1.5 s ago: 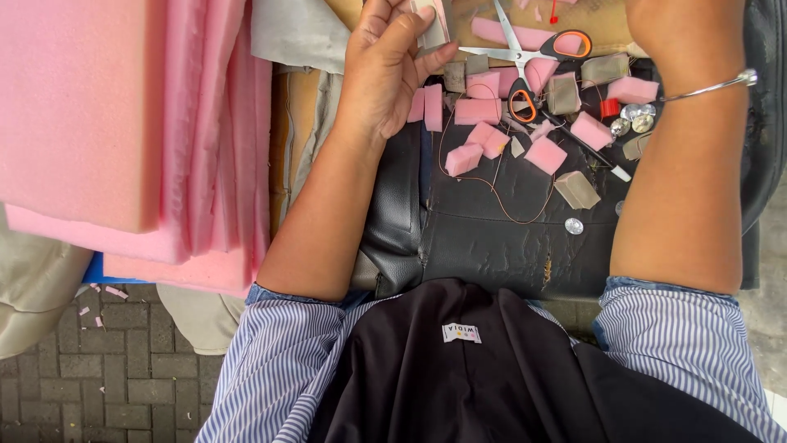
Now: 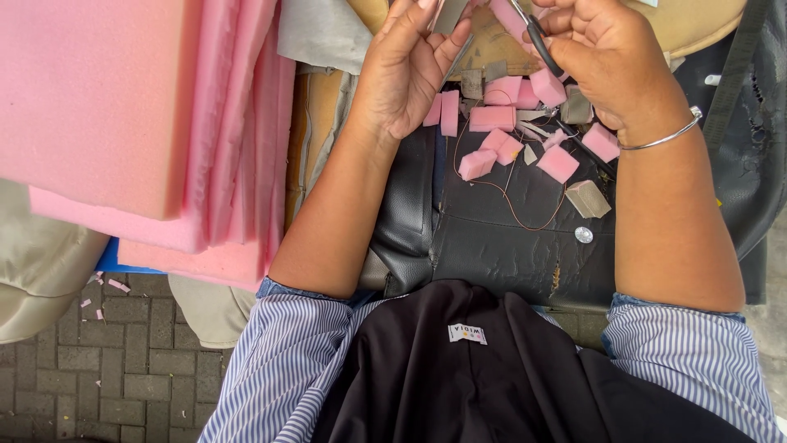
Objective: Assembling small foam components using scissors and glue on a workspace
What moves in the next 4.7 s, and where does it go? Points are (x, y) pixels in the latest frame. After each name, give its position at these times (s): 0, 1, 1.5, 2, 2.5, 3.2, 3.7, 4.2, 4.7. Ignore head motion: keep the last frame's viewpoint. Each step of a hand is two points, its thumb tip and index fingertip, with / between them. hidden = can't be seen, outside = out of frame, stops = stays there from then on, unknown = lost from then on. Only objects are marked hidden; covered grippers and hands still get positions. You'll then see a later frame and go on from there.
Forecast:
scissors with black and orange handles: (531, 25) (511, 41) (513, 40) (527, 33) (514, 41) (521, 32) (496, 28) (530, 21) (550, 20)
small pink foam block with grey backing: (449, 14) (461, 8) (465, 13) (461, 18) (457, 25) (468, 24) (459, 25) (462, 10) (463, 17)
left hand: (436, 4)/outside (454, 15)/(459, 1) (454, 15)/(462, 7) (447, 7)/(449, 7) (444, 6)/(443, 22) (455, 12)/(457, 16) (457, 16)/(454, 5) (453, 12)/outside (480, 37)/(457, 1)
right hand: (550, 45)/(526, 6) (509, 72)/(507, 29) (508, 68)/(506, 24) (518, 59)/(513, 13) (511, 75)/(510, 28) (510, 60)/(509, 20) (512, 62)/(504, 11) (538, 49)/(526, 26) (553, 40)/(561, 21)

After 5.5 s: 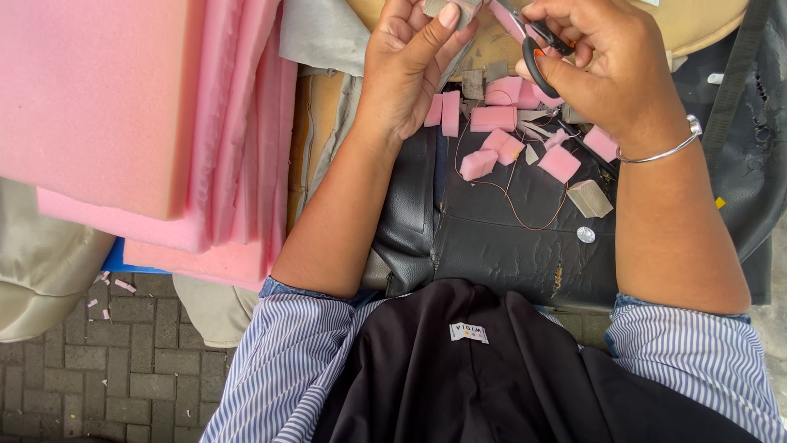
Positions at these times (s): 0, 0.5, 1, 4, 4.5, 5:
scissors with black and orange handles: (524, 27) (511, 32) (512, 32) (549, 74) stops
white glue tube with red nozzle: hidden hidden hidden (553, 10) (547, 9) (536, 17)
small pink foam block with grey backing: (450, 10) (453, 15) (459, 15) (474, 1) (473, 3) (472, 12)
left hand: (452, 13)/outside (456, 17)/outside (461, 23)/outside (465, 25)/(468, 30) (467, 27)/(473, 26) (468, 32)/(459, 3)
right hand: (532, 52)/(528, 17) (520, 56)/(517, 23) (517, 53)/(518, 29) (560, 7)/outside (557, 9)/outside (586, 10)/outside

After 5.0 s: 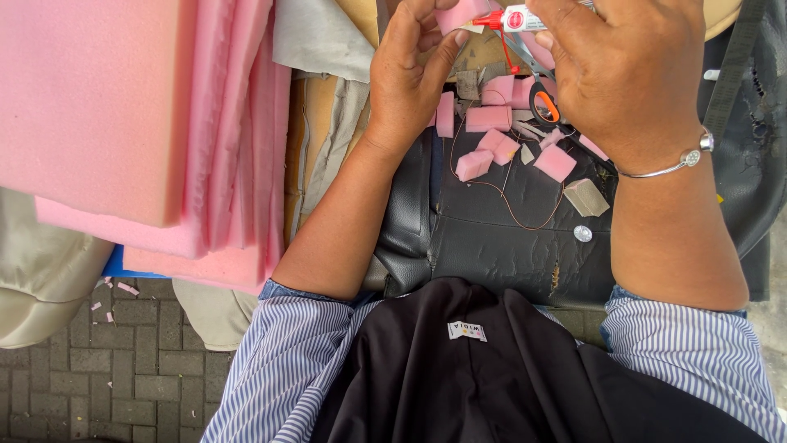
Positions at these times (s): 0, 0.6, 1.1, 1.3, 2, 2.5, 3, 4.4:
left hand: (460, 34)/(449, 5) (459, 34)/(443, 3) (459, 34)/(442, 0) (460, 34)/(443, 1) (467, 35)/outside (466, 32)/outside (455, 28)/outside (461, 31)/outside
right hand: (576, 11)/outside (576, 14)/(540, 9) (566, 13)/(536, 17) (563, 19)/(535, 11) (579, 10)/(551, 9) (540, 37)/(555, 13) (570, 29)/(559, 6) (573, 22)/(552, 10)

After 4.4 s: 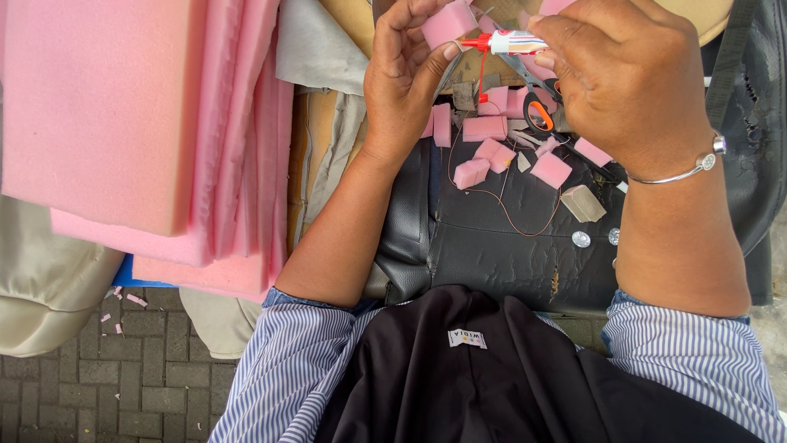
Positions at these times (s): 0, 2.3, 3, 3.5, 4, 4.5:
white glue tube with red nozzle: (518, 43) hidden (547, 19) (549, 34) (552, 48) (552, 48)
small pink foam block with grey backing: (449, 25) (451, 46) (452, 33) (433, 30) (414, 28) (460, 46)
grey fabric strip: hidden hidden hidden (426, 81) (432, 88) (445, 66)
left hand: (453, 47)/(429, 8) (451, 50)/(443, 19) (464, 52)/(440, 20) (415, 28)/(391, 14) (424, 33)/(409, 10) (469, 68)/(462, 23)
right hand: (558, 36)/(538, 25) (594, 6)/(612, 16) (537, 25)/(569, 26) (482, 72)/(479, 59) (465, 71)/(466, 66) unknown

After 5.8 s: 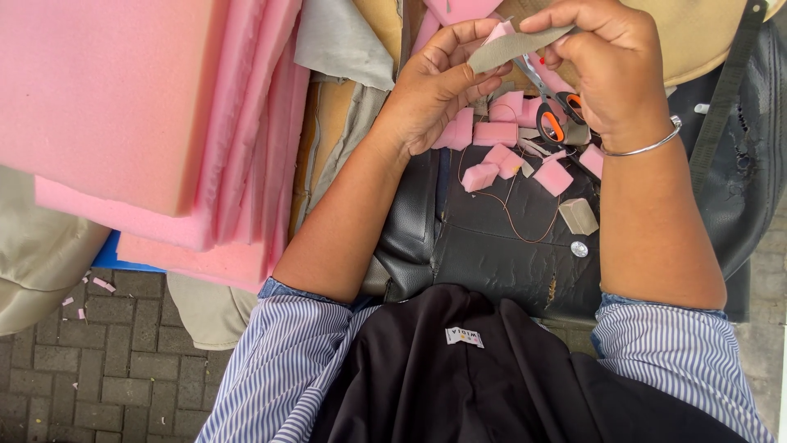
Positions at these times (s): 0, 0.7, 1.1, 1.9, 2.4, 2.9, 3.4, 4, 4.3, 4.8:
small pink foam block with grey backing: (497, 36) (504, 41) (498, 37) (504, 38) (506, 37) (511, 23) (501, 31) (503, 46) (502, 51) (496, 29)
grey fabric strip: (516, 46) (537, 31) (529, 33) (548, 25) (544, 32) (543, 33) (547, 34) (557, 34) (554, 31) (537, 42)
left hand: (490, 68)/(494, 27) (484, 47)/(504, 24) (498, 66)/(497, 24) (496, 70)/(512, 30) (491, 65)/(506, 24) (488, 49)/(476, 33) (503, 57)/(502, 5) (500, 61)/(508, 25) (500, 65)/(511, 31) (503, 72)/(484, 2)
right hand: (568, 51)/(530, 21) (550, 19)/outside (542, 26)/(562, 9) (534, 31)/outside (530, 33)/(546, 14) (533, 30)/(551, 16) (524, 38)/(539, 18) (552, 36)/(567, 11) (549, 35)/(560, 3) (534, 41)/(543, 8)

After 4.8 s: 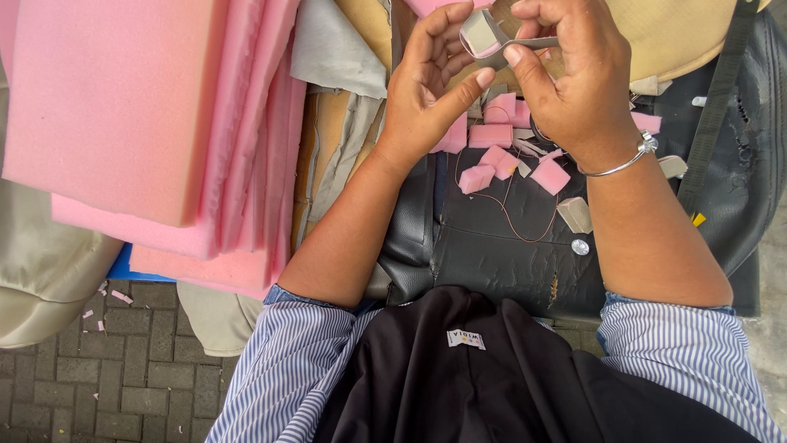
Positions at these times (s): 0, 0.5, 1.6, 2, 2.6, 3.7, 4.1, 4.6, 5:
scissors with black and orange handles: (535, 103) (535, 103) (504, 93) (502, 90) (504, 88) (537, 79) (510, 115) stops
white glue tube with red nozzle: (573, 55) (573, 55) (573, 55) (573, 55) (573, 55) (573, 55) (573, 55) (577, 57) (581, 26)
small pink foam block with grey backing: (481, 34) (452, 35) (454, 30) (458, 37) (463, 43) (471, 49) (469, 41) (463, 50) (469, 89)
grey fabric strip: (510, 47) (489, 39) (490, 25) (479, 39) (473, 52) (478, 57) (459, 44) (442, 49) (451, 42)
left hand: (490, 75)/(467, 9) (468, 51)/(437, 23) (464, 46)/(438, 9) (471, 50)/(443, 15) (474, 53)/(449, 18) (471, 51)/(455, 20) (460, 66)/(461, 16) (442, 57)/(448, 8) (443, 72)/(450, 0)
right hand: (517, 44)/(523, 12) (580, 61)/(576, 49) (506, 126)/(510, 83) (504, 127)/(509, 83) (502, 121)/(511, 84) (526, 98)/(547, 62) (546, 138)/(519, 110) (560, 73)/(592, 38) (575, 37)/(582, 23)

